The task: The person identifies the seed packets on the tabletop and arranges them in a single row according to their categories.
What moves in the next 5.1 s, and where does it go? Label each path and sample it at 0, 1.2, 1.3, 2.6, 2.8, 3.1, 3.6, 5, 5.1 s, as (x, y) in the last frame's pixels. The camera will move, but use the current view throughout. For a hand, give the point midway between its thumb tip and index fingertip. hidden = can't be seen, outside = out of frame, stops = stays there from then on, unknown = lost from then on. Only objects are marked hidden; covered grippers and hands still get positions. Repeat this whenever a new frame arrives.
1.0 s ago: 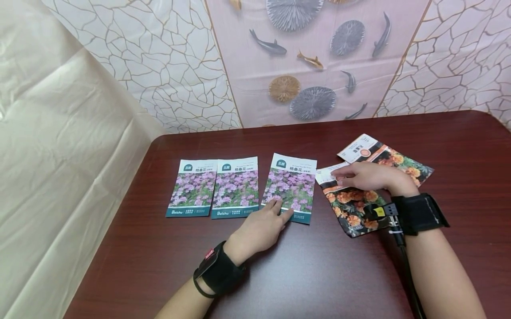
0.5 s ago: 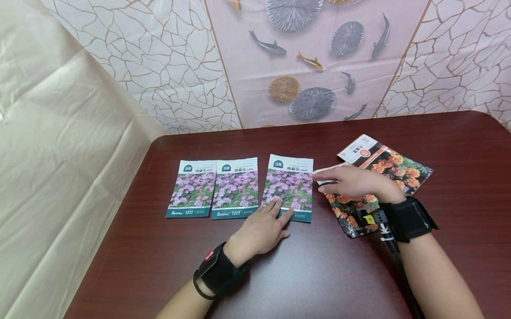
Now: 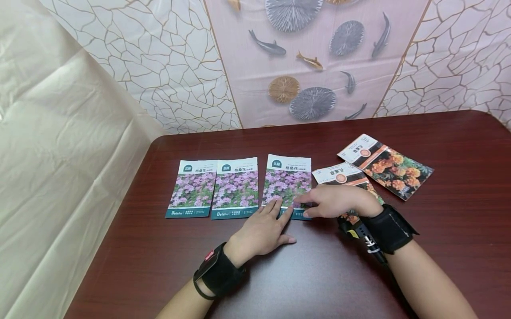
orange marigold seed packet: (350, 199) (350, 199) (350, 199) (350, 199) (350, 199) (350, 199) (351, 199) (337, 186) (337, 186)
right hand: (302, 206) (301, 204) (301, 204) (335, 172) (345, 168) (355, 169) (359, 181) (345, 181) (344, 181)

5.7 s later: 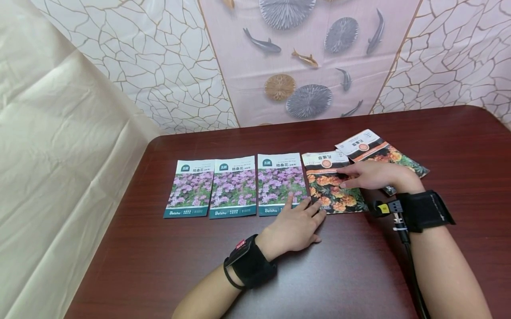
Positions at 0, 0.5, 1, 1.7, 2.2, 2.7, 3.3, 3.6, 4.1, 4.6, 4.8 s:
orange marigold seed packet: (381, 160) (381, 160) (381, 160) (381, 160) (380, 161) (383, 163) (386, 173) (386, 173) (385, 173) (384, 177) (384, 178)
right hand: (340, 177) (340, 177) (359, 157) (418, 154) (424, 169) (427, 176) (428, 189) (423, 178) (391, 164) (392, 172) (392, 172)

